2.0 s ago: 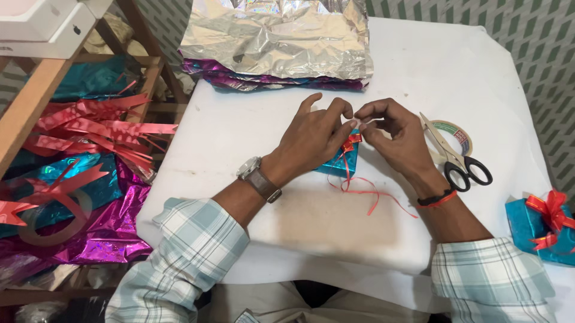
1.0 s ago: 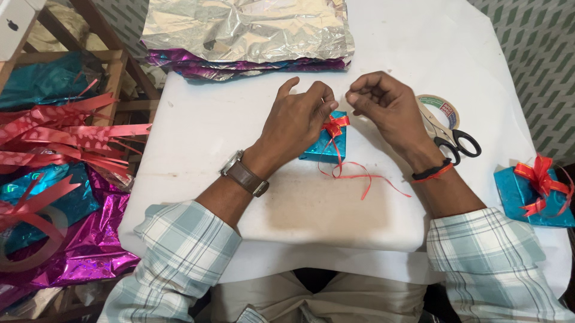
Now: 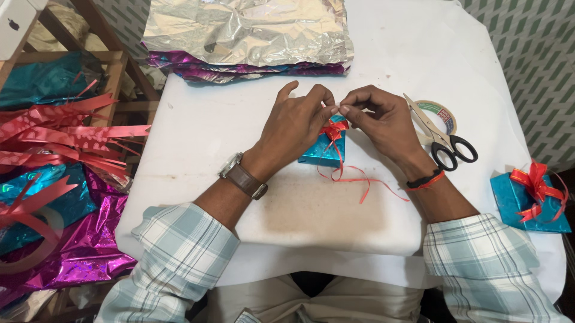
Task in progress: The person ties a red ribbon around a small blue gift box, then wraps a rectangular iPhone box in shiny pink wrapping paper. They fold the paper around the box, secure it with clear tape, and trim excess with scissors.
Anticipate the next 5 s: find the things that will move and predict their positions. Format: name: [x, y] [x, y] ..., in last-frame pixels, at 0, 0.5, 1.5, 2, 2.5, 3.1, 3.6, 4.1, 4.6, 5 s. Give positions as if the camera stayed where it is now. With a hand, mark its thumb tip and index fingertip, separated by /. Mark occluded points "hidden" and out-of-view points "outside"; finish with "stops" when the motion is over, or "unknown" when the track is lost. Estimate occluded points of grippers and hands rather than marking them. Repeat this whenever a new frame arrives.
left hand: [333, 108]/[328, 103] [335, 111]/[328, 99] [336, 114]/[327, 101] [338, 115]/[327, 104] [340, 117]/[328, 105] [339, 116]/[328, 108] [341, 119]/[329, 109] [342, 120]/[329, 110] [340, 110]/[326, 110] [341, 115]/[326, 113]
right hand: [345, 109]/[344, 105] [349, 109]/[344, 110] [349, 109]/[342, 111] [351, 108]/[341, 115] [351, 109]/[344, 116] [353, 107]/[347, 115] [349, 109]/[343, 119] [349, 107]/[345, 112] [348, 117]/[339, 110] [348, 113]/[340, 111]

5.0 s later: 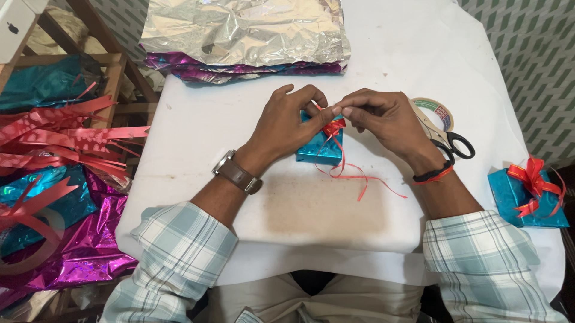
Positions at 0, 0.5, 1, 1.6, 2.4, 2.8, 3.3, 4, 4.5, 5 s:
small blue gift box: [321, 142] [321, 142] [321, 142] [321, 142] [321, 142] [321, 142] [321, 142] [321, 142] [321, 142] [323, 129]
red ribbon bow: [332, 127] [331, 127] [330, 129] [330, 127] [331, 133] [332, 132] [332, 131] [336, 109] [361, 89] [379, 87]
small piece of clear tape: [340, 109] [351, 95] hidden hidden hidden hidden hidden hidden hidden hidden
left hand: [339, 114]/[324, 111] [329, 112]/[326, 110] [326, 122]/[328, 102] [324, 119]/[317, 102] [318, 125]/[319, 124] [318, 128]/[315, 131] [321, 131]/[317, 132] [327, 122]/[323, 105] [342, 121]/[322, 63] [321, 162]/[317, 86]
right hand: [347, 111]/[338, 109] [358, 95]/[351, 92] [335, 123]/[340, 90] [334, 129]/[333, 111] [344, 135]/[330, 124] [351, 136]/[330, 123] [356, 135]/[338, 128] [343, 119]/[347, 93] [368, 98]/[367, 88] [391, 86]/[373, 80]

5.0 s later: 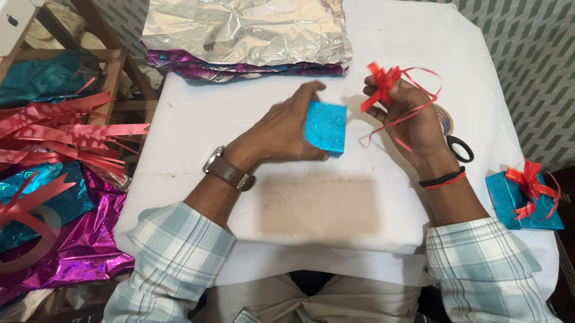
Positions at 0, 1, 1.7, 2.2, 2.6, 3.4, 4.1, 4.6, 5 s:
small blue gift box: [325, 128] [338, 114] [341, 113] [331, 93] [335, 87] [355, 76] [349, 82] [353, 82] [347, 79]
red ribbon bow: [382, 87] [349, 104] [355, 102] [333, 70] [338, 64] [365, 63] [356, 67] [361, 79] [356, 63]
left hand: [323, 161]/[319, 86] [348, 142]/[345, 68] [346, 138]/[354, 80] [344, 121]/[298, 50] [347, 118]/[296, 38] [336, 99]/[306, 45] [325, 97]/[311, 50] [323, 103]/[323, 49] [322, 93]/[310, 46]
right hand: [394, 87]/[375, 80] [356, 109]/[359, 105] [356, 107]/[371, 85] [409, 72]/[390, 77] [390, 80]/[374, 90] [370, 90]/[372, 75] [369, 90]/[373, 83] [372, 96]/[376, 82] [374, 95]/[373, 80]

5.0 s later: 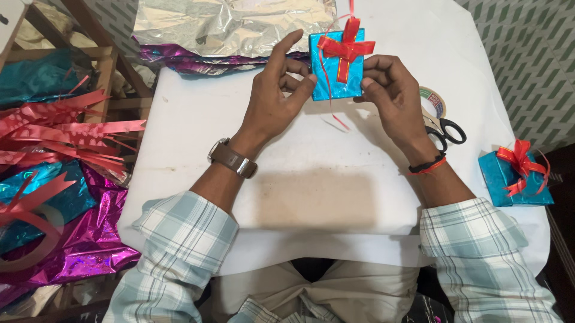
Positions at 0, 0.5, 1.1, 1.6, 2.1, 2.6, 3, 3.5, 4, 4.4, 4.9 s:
small blue gift box: [337, 66] [335, 65] [329, 72] [324, 65] [336, 60] [334, 63] [330, 72] [330, 75] [349, 68] [352, 65] [330, 59]
red ribbon bow: [347, 49] [342, 53] [315, 62] [302, 55] [306, 44] [301, 80] [324, 94] [327, 73] [346, 47] [351, 36] [329, 32]
left hand: [314, 81]/[299, 33] [311, 80]/[304, 43] [332, 100]/[298, 39] [318, 82]/[300, 37] [314, 86]/[278, 27] [315, 87]/[306, 35] [305, 72]/[310, 74] [297, 64]/[313, 87] [311, 73]/[293, 39] [327, 91]/[323, 58] [320, 78]/[310, 54]
right hand: [366, 81]/[364, 66] [364, 85]/[368, 66] [336, 106]/[352, 72] [342, 102]/[345, 72] [361, 93]/[364, 66] [365, 92]/[378, 46] [367, 93]/[374, 52] [342, 104]/[351, 60] [359, 85]/[362, 60] [367, 76]/[363, 67] [387, 73]/[353, 71]

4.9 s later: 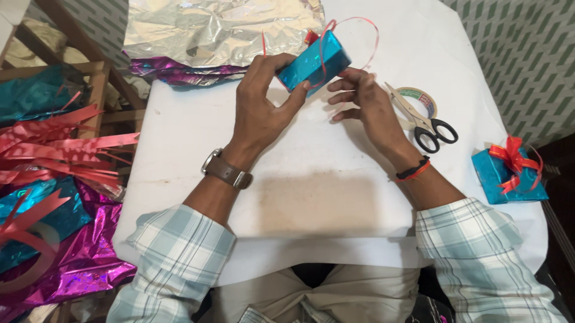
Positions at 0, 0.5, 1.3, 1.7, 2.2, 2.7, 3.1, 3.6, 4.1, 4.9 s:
small blue gift box: [314, 65] [331, 78] [358, 72] [320, 66] [319, 68] [392, 35] [433, 52] [438, 69] stops
red ribbon bow: [312, 39] [332, 51] [351, 46] [315, 47] [325, 63] [402, 28] [433, 37] [442, 52] stops
left hand: [305, 84]/[294, 61] [327, 108]/[312, 78] [319, 92]/[304, 71] [321, 101]/[280, 55] [327, 106]/[291, 60] [326, 108]/[297, 59] [305, 87]/[291, 68] [303, 95]/[293, 80] [297, 98]/[285, 85] [286, 101]/[259, 74]
right hand: [371, 76]/[339, 75] [339, 101]/[336, 73] [364, 82]/[348, 72] [353, 86]/[375, 61] [321, 107]/[335, 85] [382, 65]/[415, 42] [442, 62]/[454, 67] [451, 62]/[467, 66] [346, 75]/[354, 62] [305, 90]/[298, 69]

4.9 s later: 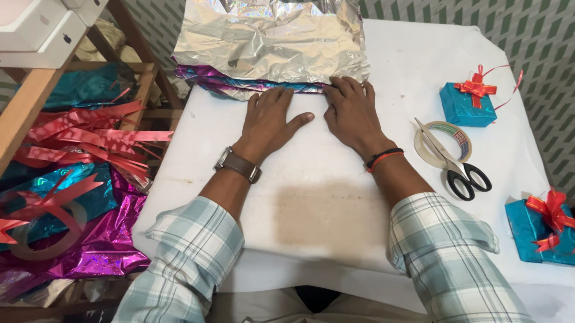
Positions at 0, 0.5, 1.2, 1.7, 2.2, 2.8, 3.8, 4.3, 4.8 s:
silver and pink wrapping sheet: [272, 40] [272, 40] [271, 33] [271, 34] [265, 42] [339, 56] [341, 152] [333, 163] [331, 158]
left hand: [311, 117]/[290, 89] [302, 99]/[293, 83] [272, 77]/[276, 77] [287, 73]/[284, 63] [316, 107]/[301, 87] [310, 104]/[301, 72] [268, 51]/[291, 66] [314, 98]/[298, 60] [296, 72]/[290, 63]
right hand: [332, 110]/[328, 88] [331, 107]/[329, 83] [324, 106]/[329, 83] [324, 108]/[332, 79] [339, 87]/[346, 60] [457, 42]/[444, 36] [394, 74]/[387, 73] [389, 74]/[395, 67] [358, 225]/[362, 194]

